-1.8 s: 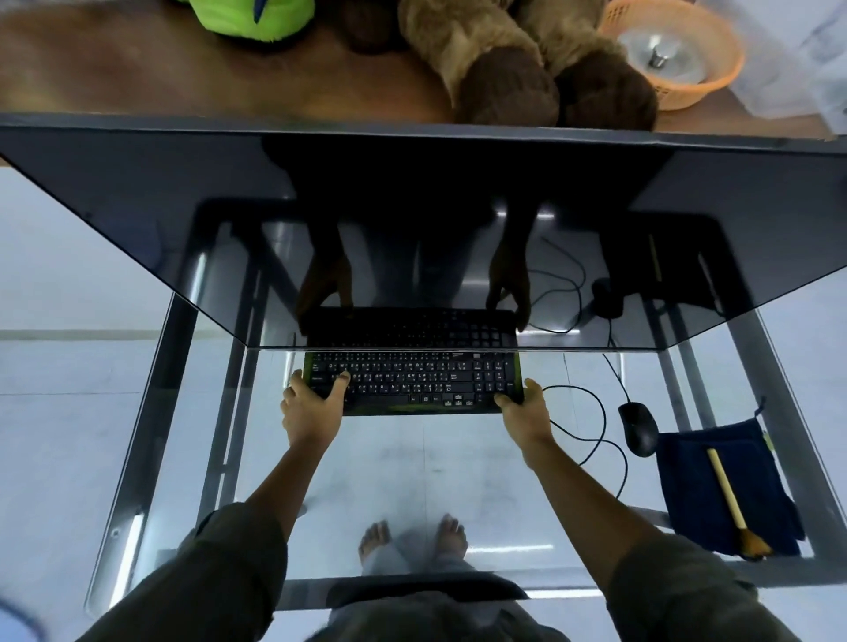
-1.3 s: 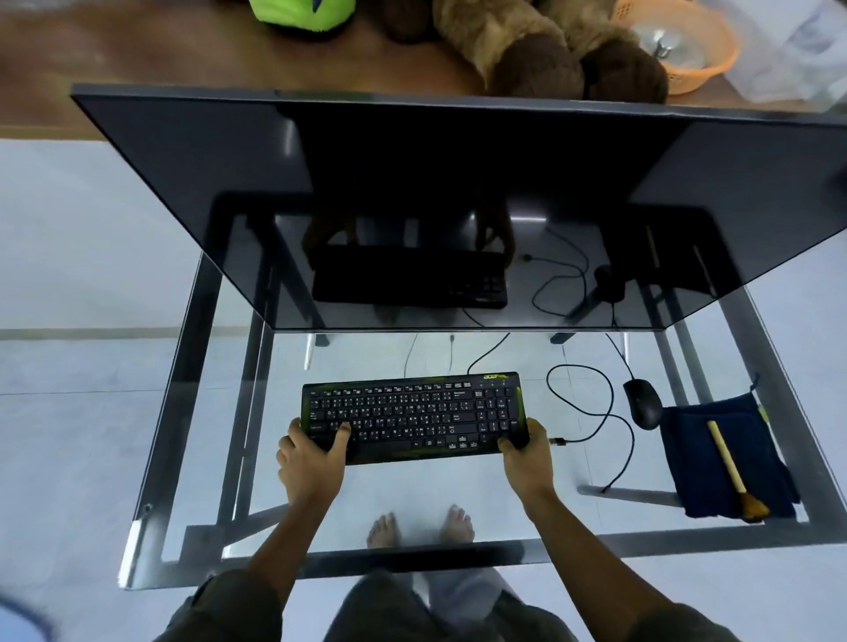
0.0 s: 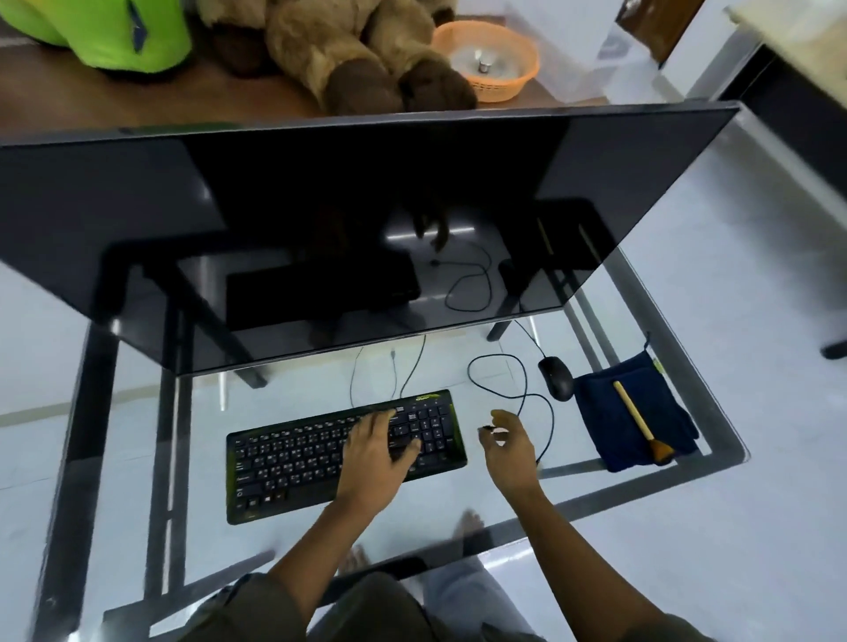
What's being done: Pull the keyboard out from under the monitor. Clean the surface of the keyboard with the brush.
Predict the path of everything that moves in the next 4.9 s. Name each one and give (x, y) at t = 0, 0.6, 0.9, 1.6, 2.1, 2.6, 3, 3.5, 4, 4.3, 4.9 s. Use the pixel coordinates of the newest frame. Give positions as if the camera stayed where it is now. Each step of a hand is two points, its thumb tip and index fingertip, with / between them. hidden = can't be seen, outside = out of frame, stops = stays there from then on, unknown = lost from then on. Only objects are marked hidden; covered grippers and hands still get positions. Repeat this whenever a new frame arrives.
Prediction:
small wooden-handled brush: (642, 424) (643, 411) (634, 411) (456, 404) (280, 463) (261, 453) (240, 473) (234, 450) (229, 448) (241, 439) (240, 483)
left hand: (425, 437)/(399, 411) (612, 434)/(600, 404) (608, 446)/(597, 410) (373, 419)/(345, 392) (275, 516)/(233, 463) (274, 512)/(231, 465) stops
right hand: (490, 431)/(497, 414) (630, 410)/(633, 398) (632, 415)/(633, 404) (464, 404)/(461, 408) (285, 466)/(282, 457) (258, 468)/(260, 457) (243, 465)/(249, 457) (239, 449)/(243, 439) (236, 447)/(241, 437) (241, 442)/(250, 437) (239, 483)/(246, 475)

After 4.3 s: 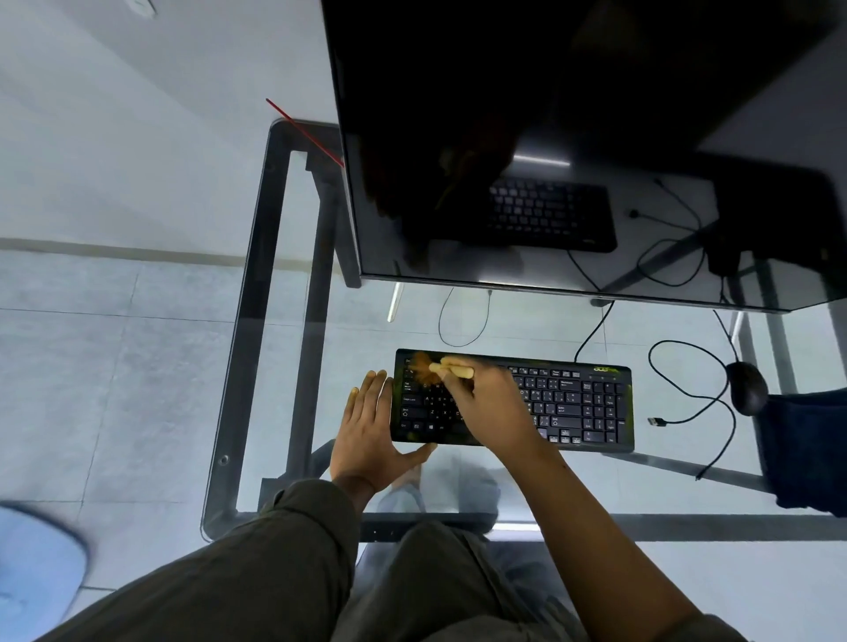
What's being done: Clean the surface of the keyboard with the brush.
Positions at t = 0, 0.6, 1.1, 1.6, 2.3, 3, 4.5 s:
small wooden-handled brush: (441, 369) (431, 415) (458, 418) (443, 426) (445, 409) (434, 372) (450, 416)
right hand: (439, 372)/(438, 366) (431, 414)/(428, 405) (456, 416)/(451, 410) (442, 430)/(437, 427) (452, 399)/(447, 396) (436, 377)/(431, 364) (452, 413)/(448, 405)

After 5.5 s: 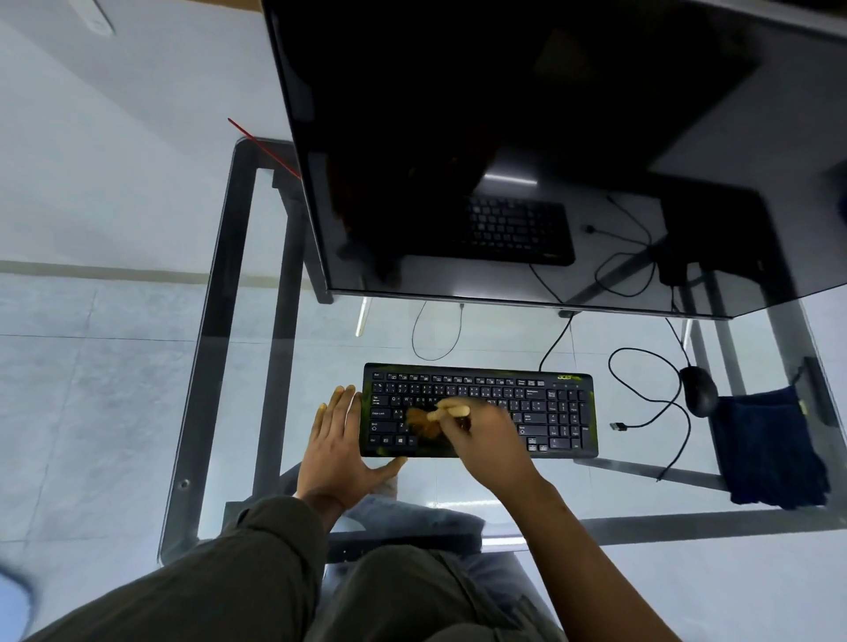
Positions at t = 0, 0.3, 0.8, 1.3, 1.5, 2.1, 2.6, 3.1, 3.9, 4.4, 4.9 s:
small wooden-handled brush: (438, 416) (436, 417) (400, 426) (395, 404) (386, 402) (440, 398) (450, 420) (453, 422) (440, 401) (462, 393) (486, 386)
right hand: (440, 417)/(434, 422) (437, 414)/(433, 419) (400, 422)/(397, 414) (395, 405)/(391, 393) (391, 403)/(384, 386) (446, 401)/(440, 389) (444, 430)/(439, 426) (457, 419)/(450, 414) (447, 405)/(440, 392) (465, 402)/(460, 387) (486, 393)/(482, 378)

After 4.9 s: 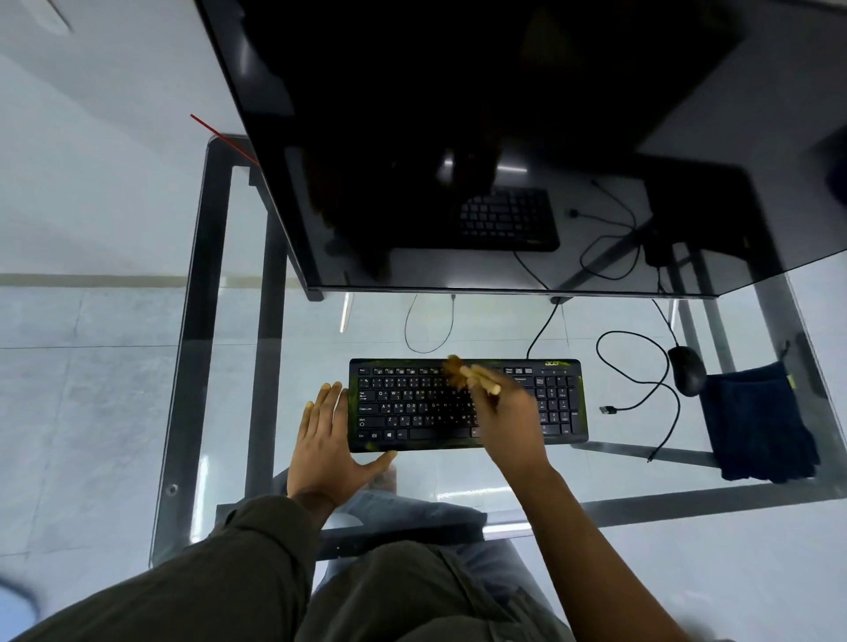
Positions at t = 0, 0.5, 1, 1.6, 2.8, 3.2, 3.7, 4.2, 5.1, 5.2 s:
small wooden-handled brush: (471, 376) (429, 427) (465, 424) (437, 431) (452, 389) (457, 397) (482, 380) (496, 383) (489, 428) (517, 419)
right hand: (471, 383)/(467, 369) (438, 422)/(431, 413) (471, 425)/(466, 426) (441, 429)/(435, 424) (453, 401)/(449, 384) (466, 403)/(459, 388) (475, 393)/(470, 378) (495, 389)/(489, 382) (505, 425)/(496, 432) (523, 420)/(515, 432)

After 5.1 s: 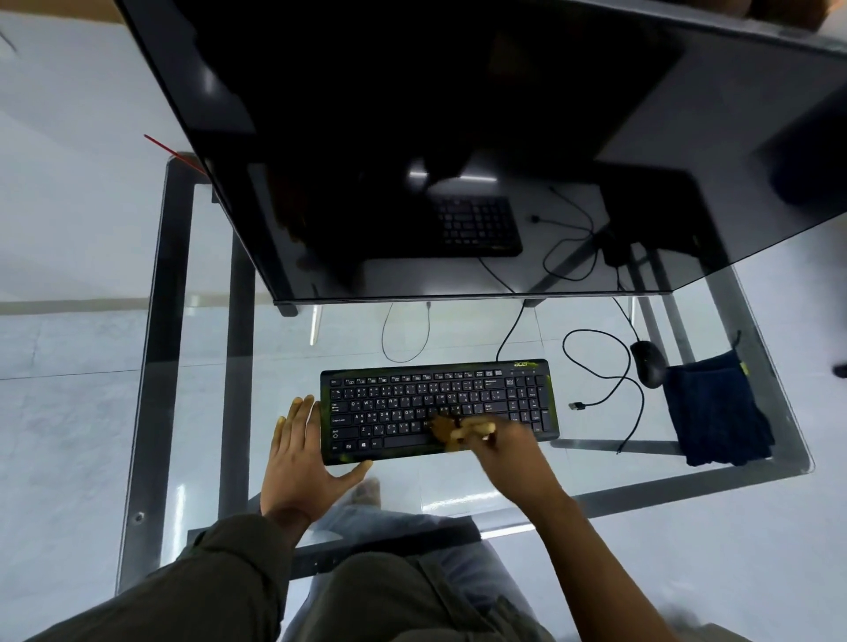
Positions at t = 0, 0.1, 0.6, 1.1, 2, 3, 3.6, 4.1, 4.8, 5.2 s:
small wooden-handled brush: (461, 430) (488, 420) (455, 432) (435, 435) (431, 397) (411, 393) (393, 447) (444, 428) (494, 432) (505, 441)
right hand: (476, 427)/(467, 434) (493, 421)/(485, 433) (466, 422)/(457, 427) (433, 430)/(428, 428) (431, 402)/(425, 397) (422, 398)/(414, 380) (404, 441)/(399, 438) (445, 431)/(436, 431) (488, 447)/(483, 429) (516, 449)/(511, 434)

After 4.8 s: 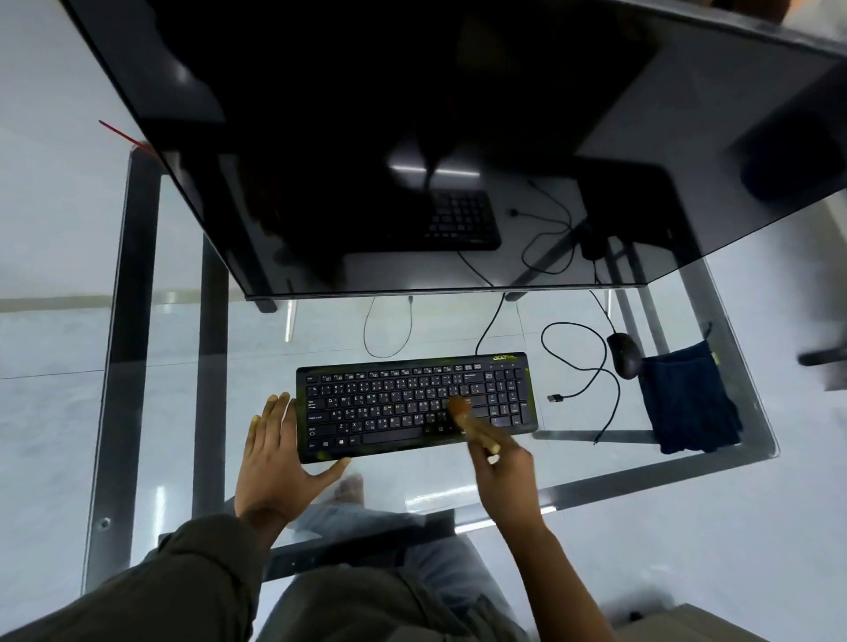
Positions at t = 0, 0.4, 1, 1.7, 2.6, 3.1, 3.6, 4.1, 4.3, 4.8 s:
small wooden-handled brush: (472, 426) (483, 434) (460, 430) (472, 398) (459, 384) (504, 394) (539, 391) (548, 408) (525, 423) (537, 419)
right hand: (466, 441)/(461, 423) (494, 442)/(489, 428) (474, 430)/(463, 425) (479, 400)/(469, 395) (452, 401)/(444, 392) (515, 399)/(504, 393) (531, 398)/(520, 394) (550, 410)/(539, 410) (534, 425)/(523, 428) (542, 421)/(534, 430)

